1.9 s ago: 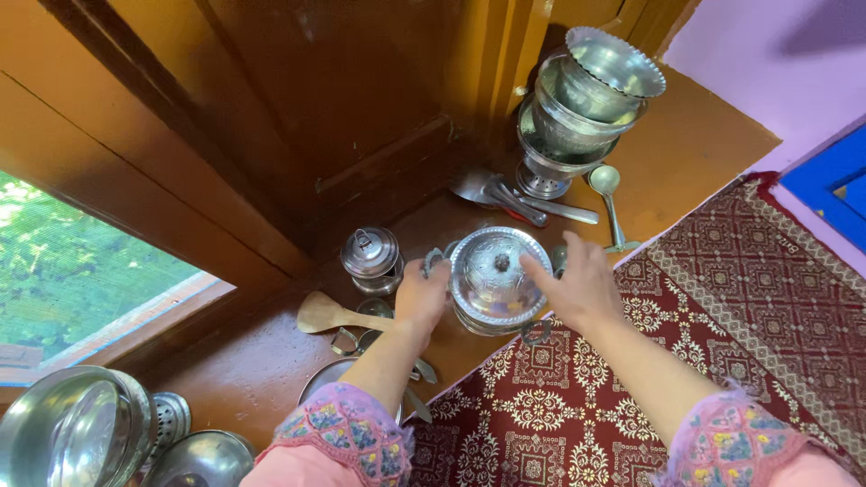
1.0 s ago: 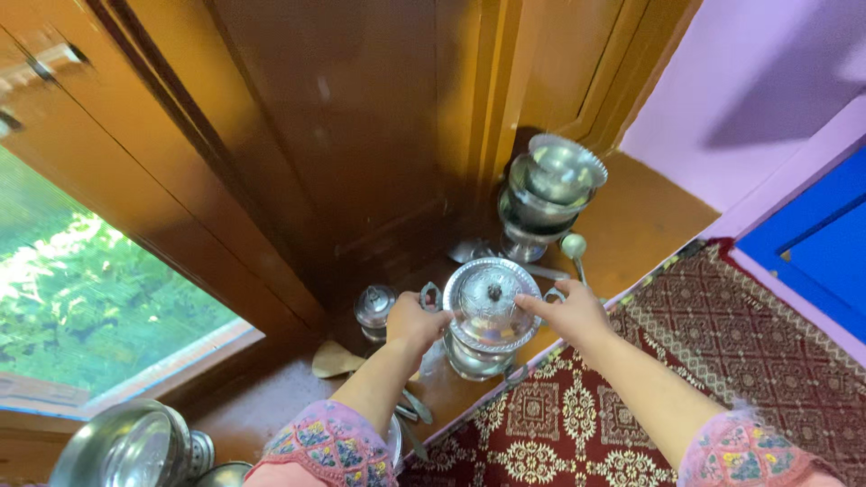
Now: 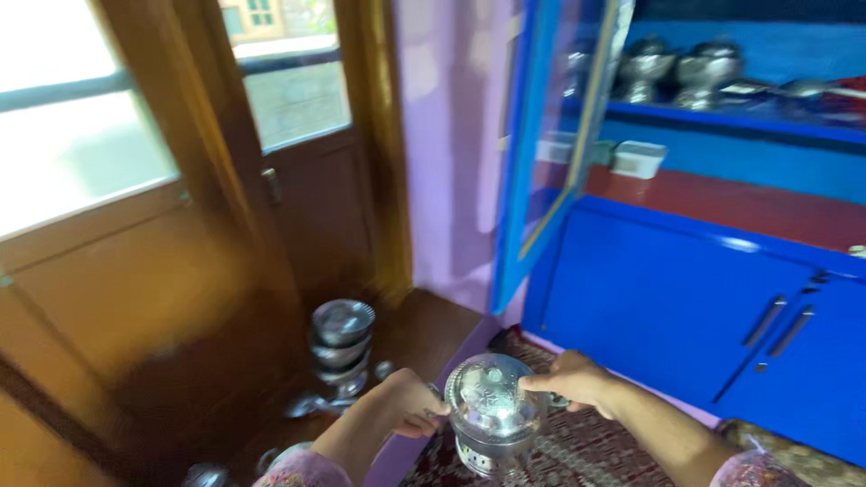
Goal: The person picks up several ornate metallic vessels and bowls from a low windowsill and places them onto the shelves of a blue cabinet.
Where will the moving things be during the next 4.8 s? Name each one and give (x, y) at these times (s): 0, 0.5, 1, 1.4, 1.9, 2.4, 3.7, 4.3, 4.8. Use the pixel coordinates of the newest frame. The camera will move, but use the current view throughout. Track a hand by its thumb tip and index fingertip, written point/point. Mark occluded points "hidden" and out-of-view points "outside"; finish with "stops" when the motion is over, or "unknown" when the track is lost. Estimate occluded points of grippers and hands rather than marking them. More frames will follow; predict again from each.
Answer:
ornate silver lidded pot: (494, 411) (704, 342) (858, 257) outside (844, 114) (797, 108) (771, 114) (773, 113) (782, 109)
left hand: (447, 408)/(441, 414) (632, 318)/(617, 319) (744, 228)/(737, 228) (789, 150)/(785, 153) (775, 96)/(764, 101) (747, 89)/(744, 93) (767, 130)/(725, 128) (764, 141)/(728, 123) (765, 143)/(730, 131)
right hand: (522, 383)/(553, 376) (758, 314)/(772, 325) outside outside outside (826, 79)/(841, 92) (809, 98)/(785, 120) (805, 113)/(777, 116) (814, 109)/(781, 105)

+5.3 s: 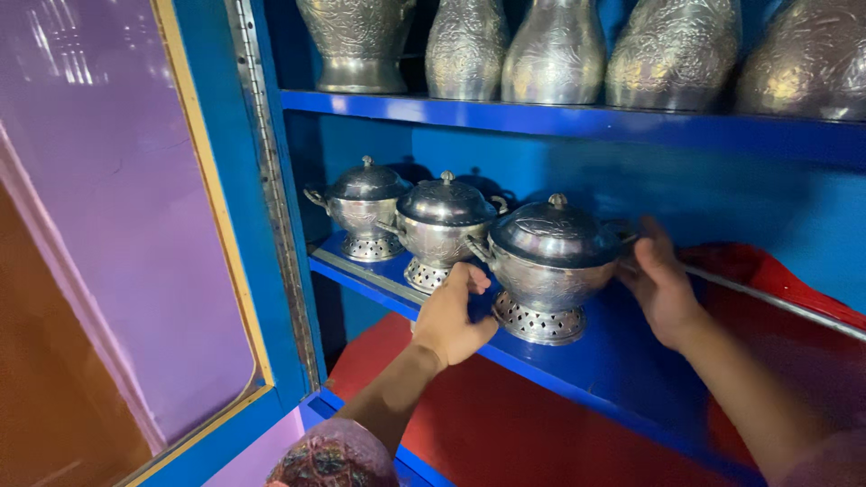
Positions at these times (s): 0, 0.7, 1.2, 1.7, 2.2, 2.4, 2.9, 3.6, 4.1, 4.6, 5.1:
left hand: (490, 320)/(479, 279) (149, 395)/(140, 315) unknown
right hand: (650, 245)/(628, 215) (514, 269)/(545, 181) outside unknown

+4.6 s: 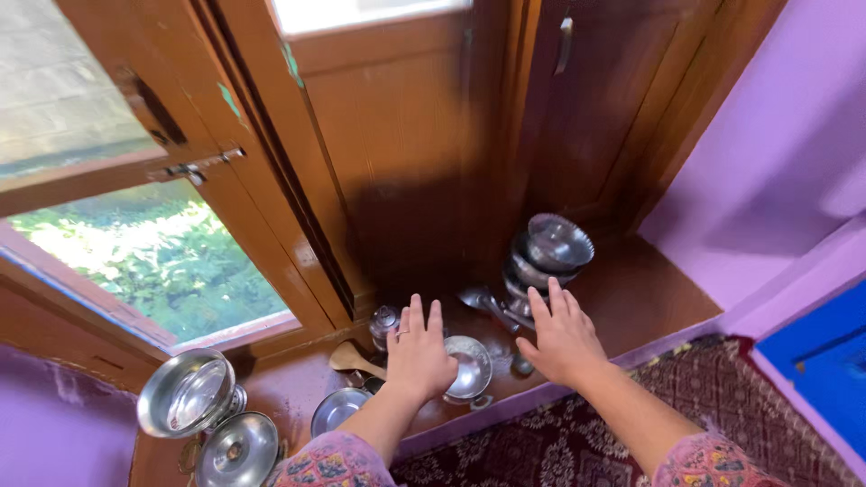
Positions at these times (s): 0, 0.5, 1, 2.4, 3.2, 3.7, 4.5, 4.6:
ornate silver footed bowl with handles: (467, 369) (467, 369) (483, 363) (741, 432) hidden hidden hidden hidden
left hand: (448, 357)/(431, 301) (448, 369)/(428, 332) (462, 373)/(441, 356) (719, 421)/(675, 416) unknown
right hand: (521, 342)/(535, 287) (491, 368)/(506, 331) (503, 373)/(506, 349) (824, 440)/(818, 389) unknown

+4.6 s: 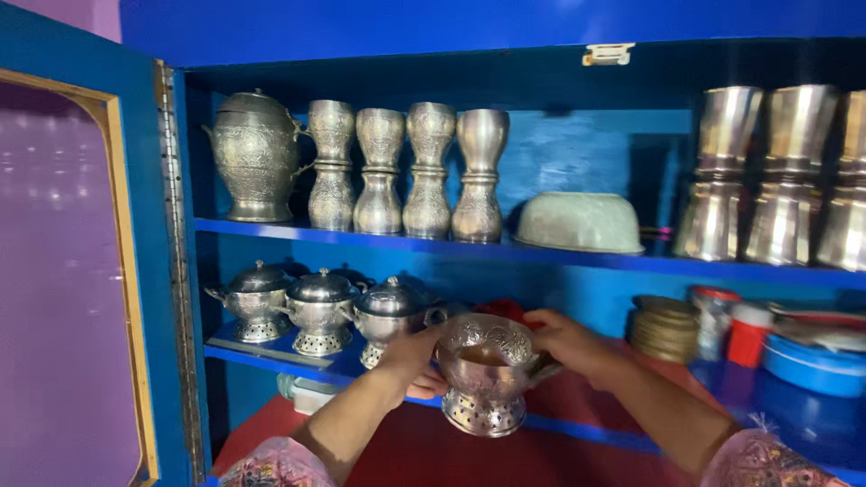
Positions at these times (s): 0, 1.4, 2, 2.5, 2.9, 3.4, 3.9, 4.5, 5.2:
ornate silver footed bowl with handles: (484, 371) (470, 339) (475, 338) (473, 338) (470, 338) (470, 337) (468, 337) (468, 342) hidden
left hand: (441, 324)/(440, 342) (478, 373)/(441, 343) (476, 376)/(441, 354) (471, 373)/(433, 350) (474, 375)/(430, 351) (474, 376)/(435, 350) (458, 378)/(435, 349) (308, 390)/(283, 345) unknown
right hand: (530, 341)/(524, 322) (511, 315)/(493, 308) (506, 304)/(486, 315) (506, 304)/(483, 320) (503, 308)/(478, 320) (491, 327)/(486, 310) (492, 327)/(482, 318) (452, 303)/(464, 266) outside

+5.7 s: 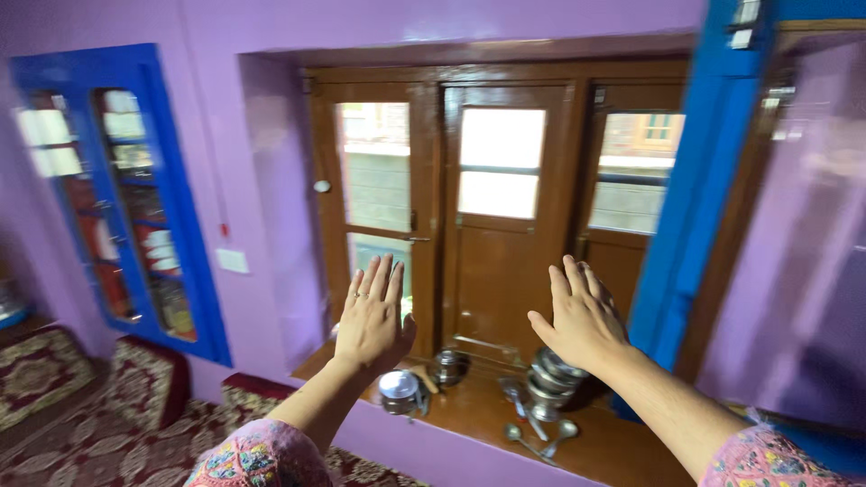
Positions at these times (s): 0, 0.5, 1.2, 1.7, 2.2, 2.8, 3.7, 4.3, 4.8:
domed silver lid: (362, 323) (362, 323) (362, 323) (362, 323) (362, 323) (362, 323) (372, 337) (377, 335) (393, 306)
left hand: (409, 317)/(394, 262) (364, 298)/(352, 254) (331, 262)/(326, 229) (317, 258)/(318, 229) (336, 267)/(342, 244) (350, 288)/(362, 274) (356, 334)/(366, 323) (357, 334)/(362, 333) (385, 301)/(384, 298)
right hand: (533, 315)/(559, 265) (428, 288)/(447, 247) (368, 261)/(380, 233) (349, 260)/(362, 237) (361, 267)/(373, 249) (373, 289)/(386, 276) (377, 336)/(399, 333) (387, 335)/(393, 335) (399, 302)/(409, 300)

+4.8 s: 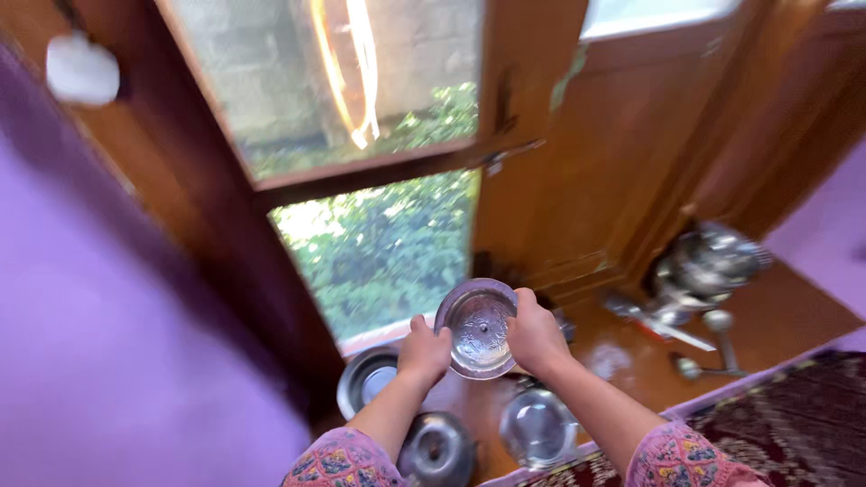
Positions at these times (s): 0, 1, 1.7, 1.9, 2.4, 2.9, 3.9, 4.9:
domed silver lid: (480, 329) outside outside hidden hidden hidden hidden hidden
left hand: (445, 326)/(416, 314) outside outside outside unknown
right hand: (508, 318)/(517, 300) outside unknown

